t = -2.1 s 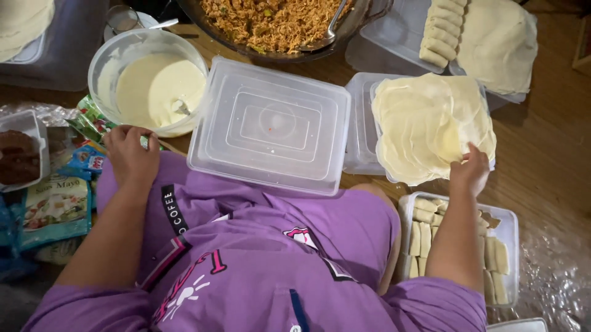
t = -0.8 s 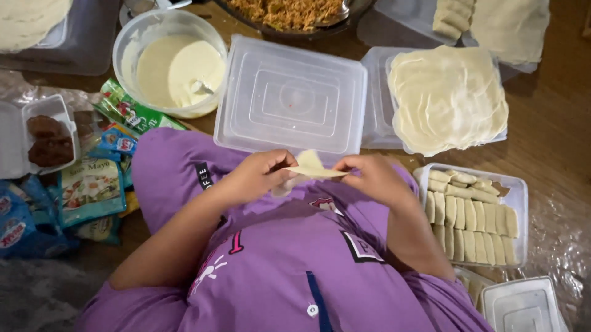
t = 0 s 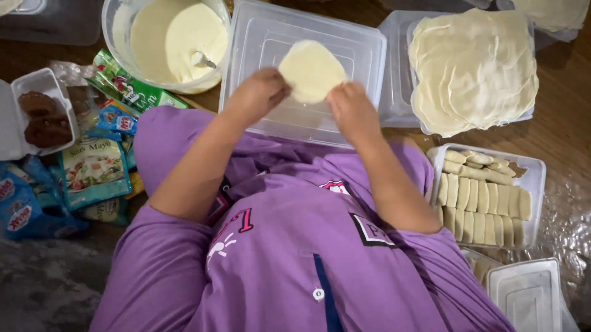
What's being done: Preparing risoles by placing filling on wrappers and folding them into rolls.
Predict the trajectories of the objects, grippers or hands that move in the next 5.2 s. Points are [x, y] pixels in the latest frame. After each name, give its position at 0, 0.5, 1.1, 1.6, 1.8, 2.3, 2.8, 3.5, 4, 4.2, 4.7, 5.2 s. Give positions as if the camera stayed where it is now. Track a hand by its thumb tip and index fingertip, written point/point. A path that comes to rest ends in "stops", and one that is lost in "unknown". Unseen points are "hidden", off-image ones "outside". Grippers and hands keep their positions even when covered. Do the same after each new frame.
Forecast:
thin pale risole wrapper: [311, 72] [288, 70] [256, 36] stops
portion of orange shredded filling: hidden hidden hidden hidden hidden outside outside outside [292, 69] [293, 76] [298, 71] [300, 72]
left hand: [286, 94]/[286, 91] [271, 30]/[270, 18] outside outside outside outside outside outside [271, 63]/[275, 48] [283, 80]/[282, 72] [289, 79]/[287, 70] [291, 79]/[287, 72]
right hand: [330, 101]/[332, 99] [312, 92]/[313, 89] outside outside outside outside outside outside [299, 74]/[293, 61] [298, 77]/[293, 67] [304, 77]/[301, 65] [309, 79]/[305, 63]

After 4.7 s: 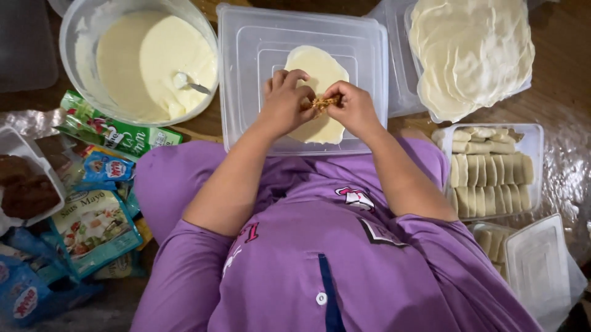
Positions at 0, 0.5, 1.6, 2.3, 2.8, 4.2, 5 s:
portion of orange shredded filling: [322, 103] [325, 104] [326, 103] [309, 106] [306, 106] hidden [297, 106]
metal mayonnaise spoon: [191, 85] [191, 85] [191, 85] [191, 85] [191, 85] [167, 71] [142, 104]
left hand: [314, 113]/[310, 103] [316, 112]/[310, 105] [314, 112]/[310, 106] [299, 102]/[294, 92] [291, 108]/[285, 101] outside outside
right hand: [330, 109]/[326, 97] [336, 111]/[330, 96] [331, 111]/[328, 101] [321, 22]/[326, 22] [317, 115]/[308, 97] [169, 61]/[173, 63] [153, 98]/[150, 100]

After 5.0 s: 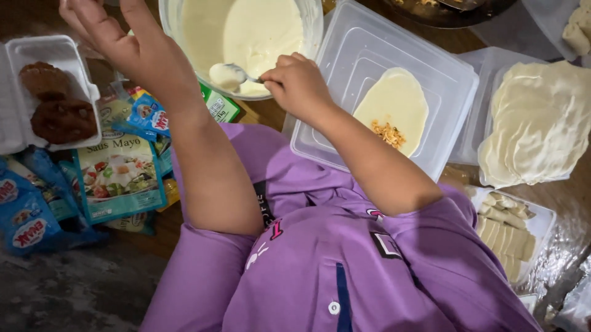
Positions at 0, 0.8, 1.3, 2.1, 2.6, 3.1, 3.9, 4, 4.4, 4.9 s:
thin pale risole wrapper: [392, 113] [392, 113] [392, 113] [392, 113] [385, 112] [392, 107] [395, 108] [394, 108] [404, 106] [403, 112]
metal mayonnaise spoon: [240, 76] [423, 137] [432, 113] [272, 60] stops
right hand: [269, 82]/[263, 81] [444, 162]/[446, 155] [461, 143]/[460, 132] [426, 139]/[424, 131] [393, 161]/[397, 158] [416, 133]/[413, 128] [384, 144]/[391, 128] [384, 143]/[392, 126] [395, 144]/[391, 130] [425, 161]/[427, 155]

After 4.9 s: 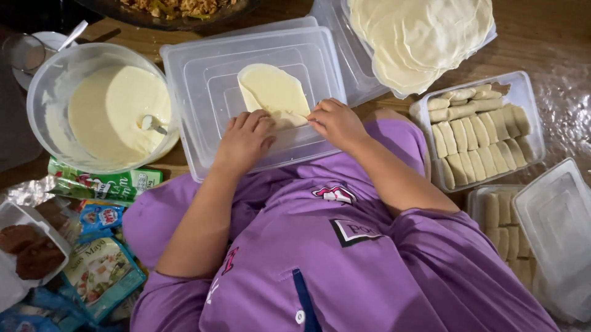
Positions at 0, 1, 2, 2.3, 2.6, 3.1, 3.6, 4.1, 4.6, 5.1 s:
thin pale risole wrapper: [275, 98] [267, 100] [264, 104] [263, 104] [262, 103] [268, 102] [266, 107] [261, 106] [260, 95] [253, 76]
left hand: [272, 141]/[271, 123] [270, 143]/[263, 118] [267, 139]/[264, 116] [269, 130]/[264, 117] [281, 145]/[279, 118] [275, 144]/[271, 108] [272, 147]/[267, 119] [268, 135]/[262, 122] [263, 122]/[252, 108] [252, 94]/[251, 86]
right hand: [313, 126]/[310, 120] [284, 127]/[278, 115] [280, 137]/[275, 116] [283, 126]/[280, 116] [290, 95]/[275, 83] [301, 60]/[291, 46] [318, 2]/outside [280, 132]/[278, 122] [284, 122]/[276, 107] [272, 96]/[263, 86]

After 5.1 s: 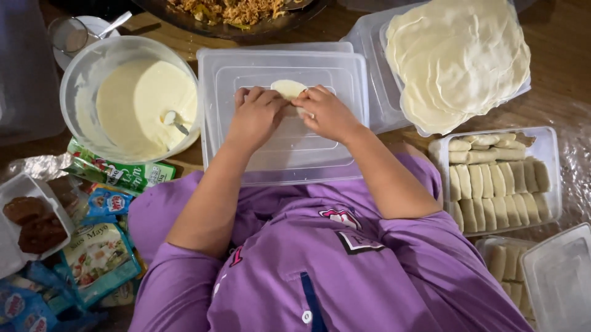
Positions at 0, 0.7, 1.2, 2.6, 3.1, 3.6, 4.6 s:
thin pale risole wrapper: [290, 97] [300, 83] [320, 114] [555, 190] [545, 166] [544, 164] hidden
left hand: [283, 111]/[283, 103] [285, 94]/[284, 80] [276, 92]/[324, 98] unknown
right hand: [302, 115]/[295, 104] [307, 97]/[304, 80] [326, 107]/[323, 80] [541, 195]/[559, 192] [539, 174]/[546, 168] [497, 166]/[520, 154] [398, 92]/[410, 72]

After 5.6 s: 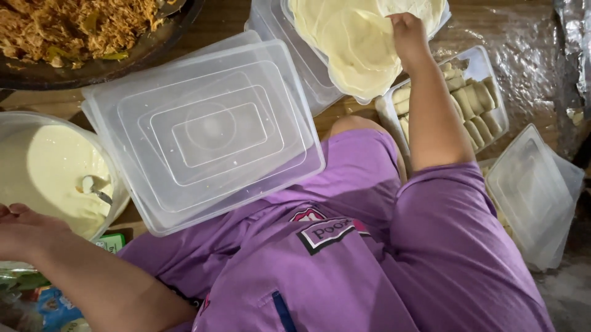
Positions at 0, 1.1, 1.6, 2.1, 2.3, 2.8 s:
thin pale risole wrapper: [369, 41] [274, 136] [299, 203] [236, 142] [220, 142] [199, 166]
left hand: outside [292, 163]/[285, 150] [278, 202]/[274, 192] [224, 161]/[221, 154] [222, 177]/[221, 167] [122, 147]/[105, 134]
right hand: [397, 21]/[387, 21] [309, 153]/[308, 106] [313, 177]/[312, 178] [261, 135]/[263, 133] [260, 157]/[261, 152] [191, 117]/[189, 111]

